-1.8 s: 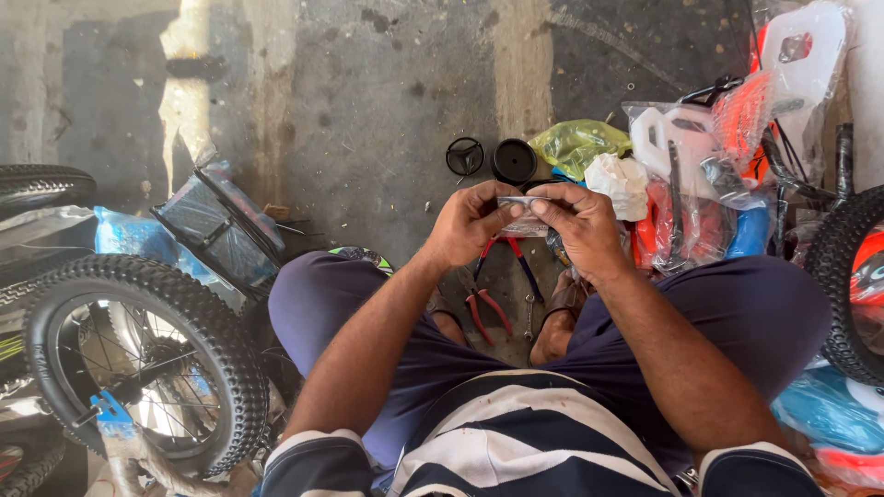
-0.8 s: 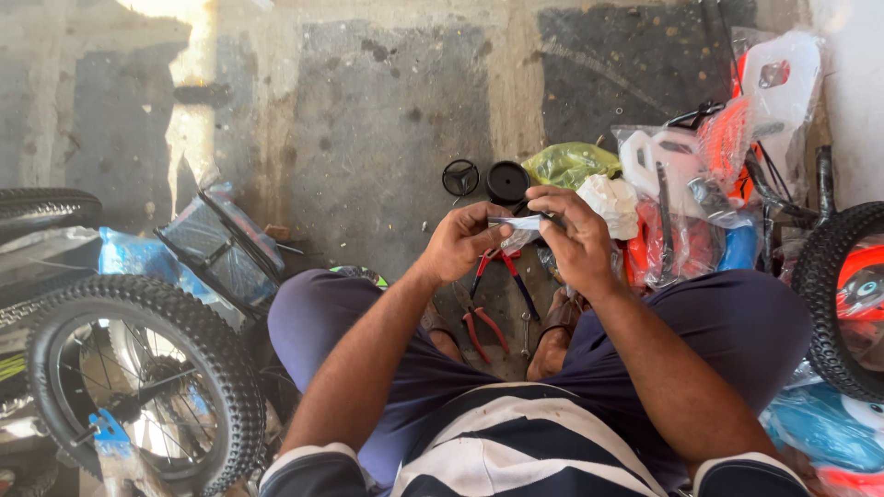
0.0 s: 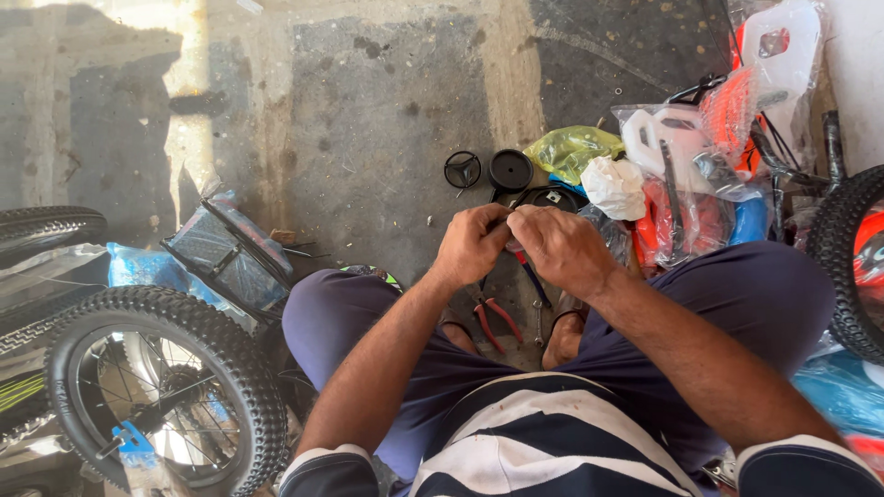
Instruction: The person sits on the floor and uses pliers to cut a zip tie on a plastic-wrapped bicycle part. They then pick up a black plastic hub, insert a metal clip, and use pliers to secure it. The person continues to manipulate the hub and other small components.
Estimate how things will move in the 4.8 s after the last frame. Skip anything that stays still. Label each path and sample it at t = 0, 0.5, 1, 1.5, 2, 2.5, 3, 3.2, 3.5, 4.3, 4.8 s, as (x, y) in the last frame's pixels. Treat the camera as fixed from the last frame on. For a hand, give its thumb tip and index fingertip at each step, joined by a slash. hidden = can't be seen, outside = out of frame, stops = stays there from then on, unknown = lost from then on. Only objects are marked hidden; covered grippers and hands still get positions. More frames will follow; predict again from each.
small clear plastic bag: (514, 231) (511, 235) (514, 240) (511, 241) (512, 224) (504, 226) (454, 205) (478, 289) stops
black plastic training wheel: (552, 202) (552, 202) (552, 202) (552, 202) (552, 202) (552, 202) (552, 202) (552, 202) (552, 202) (545, 206) (509, 206)
black three-spoke hub cap: hidden hidden hidden hidden hidden hidden hidden hidden hidden (546, 207) (512, 210)
left hand: (510, 224)/(513, 216) (497, 227)/(498, 225) (506, 232)/(500, 209) (501, 239)/(496, 210) (498, 216)/(497, 207) (502, 220)/(488, 218) (446, 212)/(441, 195) (461, 227)/(444, 189) (464, 221)/(448, 187) (480, 217)/(459, 189) (510, 230)/(501, 185)
right hand: (524, 230)/(517, 215) (593, 169)/(591, 167) (518, 238)/(515, 228) (521, 231)/(523, 220) (538, 208)/(524, 209) (542, 201)/(511, 212) (525, 267)/(528, 265) (536, 271)/(533, 263) (532, 253)/(537, 246) (575, 209)/(562, 203) (556, 210)/(534, 200)

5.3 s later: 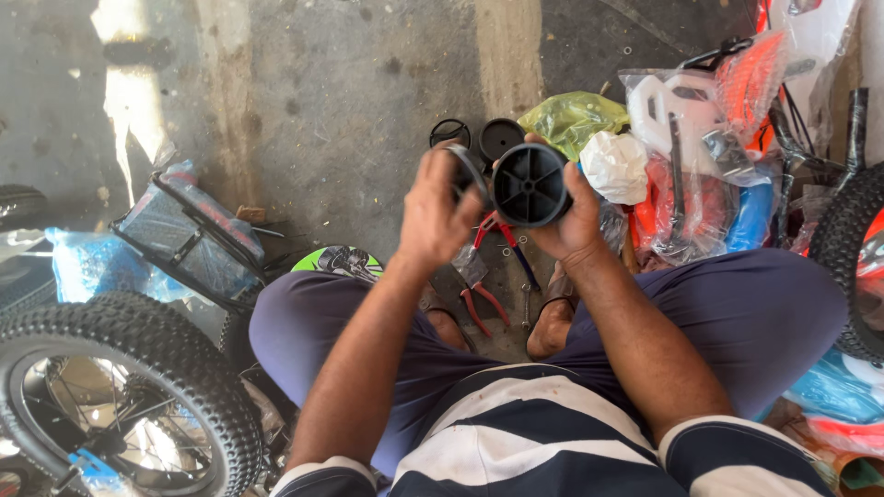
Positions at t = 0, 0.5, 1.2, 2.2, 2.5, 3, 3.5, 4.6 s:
black plastic training wheel: (530, 184) (538, 187) (542, 170) (414, 121) (416, 120) (442, 126) (455, 135) (498, 157)
black three-spoke hub cap: (468, 173) (480, 242) (487, 257) stops
black slotted metal bracket with axle: (504, 175) (504, 175) (504, 175) (504, 175) (507, 163) (503, 203) (559, 220) (545, 240)
left hand: (476, 187)/(459, 152) (480, 260)/(475, 225) (477, 251)/(480, 227) (434, 132)/(416, 124) (435, 127)/(420, 122) (433, 148)/(427, 117) (442, 156)/(439, 122) (504, 202)/(460, 121)
right hand: (574, 164)/(527, 137) (601, 160)/(515, 150) (598, 155)/(533, 136) (507, 202)/(513, 197) (471, 198)/(481, 192) (518, 205)/(504, 191) (571, 206)/(549, 186) (530, 210)/(517, 187)

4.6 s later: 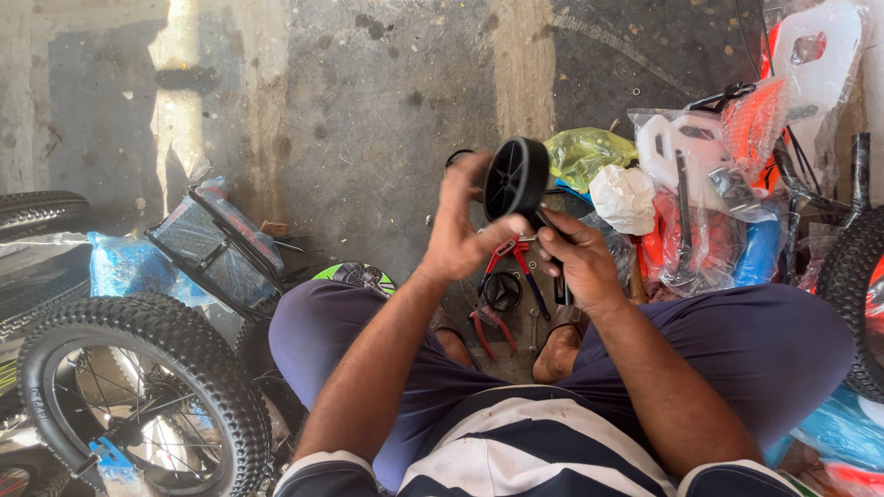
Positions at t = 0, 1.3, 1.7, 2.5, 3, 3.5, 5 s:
black plastic training wheel: (515, 184) (507, 188) (525, 165) (494, 168) (509, 178) (529, 188) (521, 171)
black slotted metal bracket with axle: (555, 255) (541, 231) (559, 258) (472, 242) (425, 233) (433, 230) (426, 204)
small metal washer: hidden hidden hidden hidden hidden (547, 183) (522, 181)
left hand: (519, 224)/(481, 150) (499, 219)/(520, 158) (486, 168)/(475, 132) (483, 180)/(464, 155) (501, 196)/(478, 151) (518, 207)/(499, 152) (518, 204)/(500, 144)
right hand: (545, 234)/(532, 213) (524, 246)/(526, 219) (559, 213)/(534, 206) (549, 258)/(548, 257) (559, 261)/(555, 260) (552, 189)/(552, 177) (510, 255)/(518, 241)

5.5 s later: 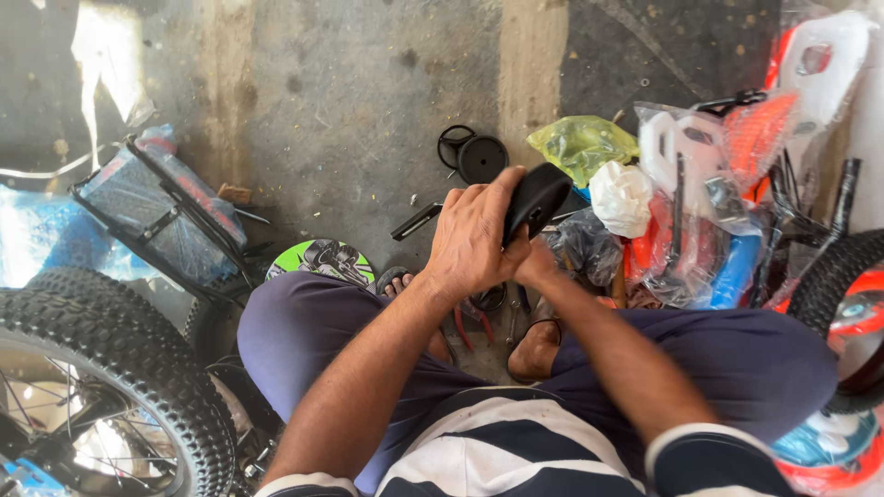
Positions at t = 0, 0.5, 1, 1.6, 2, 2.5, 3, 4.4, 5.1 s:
black plastic training wheel: (536, 202) (538, 225) (540, 238) (547, 241) (544, 237) (515, 192) (511, 187) (518, 212) (518, 216)
black slotted metal bracket with axle: (417, 221) (479, 269) (481, 275) (488, 274) (450, 260) (393, 238) (389, 224) (395, 229) (395, 229)
pliers with faded red handles: (471, 320) (471, 320) (471, 320) (471, 320) (471, 320) (471, 320) hidden (561, 253) (566, 259)
small metal washer: (536, 214) (540, 220) (543, 232) (550, 237) (546, 235) hidden hidden hidden hidden
left hand: (520, 235)/(516, 164) (525, 219)/(522, 189) (528, 232)/(528, 205) (537, 235)/(536, 206) (545, 255)/(540, 193) (518, 211)/(498, 138) (506, 215)/(501, 146) (503, 235)/(523, 173) (498, 240)/(524, 176)
right hand: (491, 252)/(500, 228) (606, 251)/(607, 237) (557, 256)/(556, 248) (574, 266)/(576, 236) (545, 301)/(575, 233) (447, 280)/(456, 255) (443, 267)/(456, 259) (558, 302)/(569, 272) (562, 305)/(572, 275)

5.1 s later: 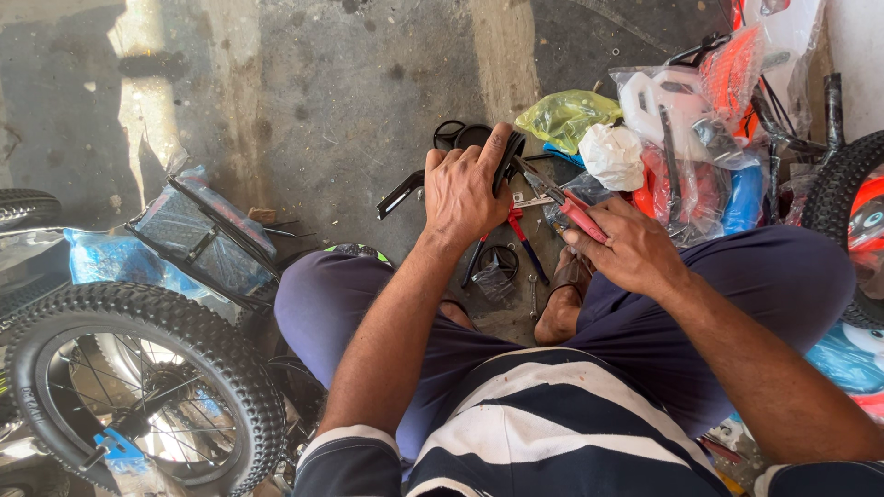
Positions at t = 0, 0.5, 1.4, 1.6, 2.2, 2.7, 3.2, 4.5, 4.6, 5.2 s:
black plastic training wheel: (507, 162) (506, 162) (508, 178) (514, 172) (517, 172) (510, 173) (509, 172) (510, 178) stops
black slotted metal bracket with axle: (401, 193) (401, 193) (402, 195) (406, 193) (405, 187) (412, 219) stops
pliers with faded red handles: (568, 204) (567, 205) (601, 197) (585, 202) (586, 236) (597, 255) (587, 194) stops
left hand: (494, 190)/(502, 122) (495, 191)/(502, 122) (501, 196)/(503, 134) (509, 194)/(512, 134) (511, 191)/(522, 129) (529, 210)/(485, 130) (522, 212)/(492, 131) (525, 213)/(495, 138) (525, 212)/(494, 140) (525, 215)/(489, 145)
right hand: (568, 241)/(574, 215) (568, 242)/(576, 217) (612, 224)/(622, 199) (595, 237)/(607, 211) (590, 238)/(576, 259) (595, 281)/(563, 250) (593, 218)/(585, 176) (575, 214)/(592, 184) (578, 206)/(591, 171) (579, 200)/(614, 177)

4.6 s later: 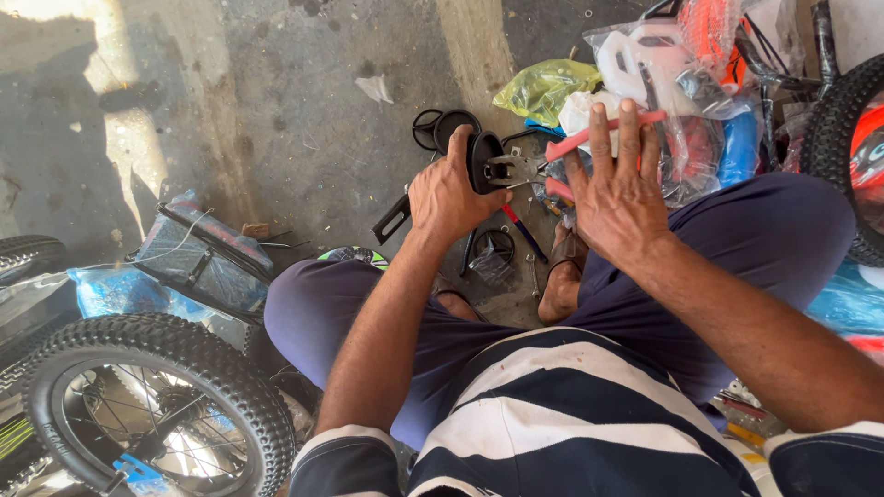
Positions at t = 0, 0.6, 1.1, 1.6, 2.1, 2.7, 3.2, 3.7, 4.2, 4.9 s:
black plastic training wheel: (485, 163) (483, 167) (461, 139) (426, 104) (453, 116) (481, 152) (483, 151) (497, 157) (499, 158) (511, 154)
black three-spoke hub cap: (495, 247) (495, 247) (495, 247) (495, 247) (496, 248) (473, 155) (491, 148) (499, 160) (494, 161) (504, 161)
black slotted metal bracket with axle: (392, 218) (388, 215) (385, 219) hidden hidden (399, 205) (395, 208) (391, 201) (388, 196) (410, 187)
pliers with faded red handles: (557, 168) (552, 170) (548, 216) (391, 222) stops
small metal washer: hidden hidden (464, 143) (425, 104) (452, 117) hidden hidden hidden hidden hidden
left hand: (506, 196)/(464, 126) (507, 199)/(462, 132) (487, 162)/(420, 102) (429, 109)/(388, 86) (390, 105)/(422, 94) (445, 133)/(458, 119) (461, 145)/(460, 123) (477, 157)/(471, 122) (507, 182)/(476, 125) (514, 170)/(484, 122)
right hand: (559, 183)/(569, 144) (558, 177)/(591, 148) (544, 237)/(562, 236) (476, 238)/(480, 225) (506, 236)/(503, 232) (509, 131)/(500, 111) (517, 170)/(519, 113) (529, 176)/(511, 140) (533, 187)/(507, 149) (538, 167)/(544, 128)

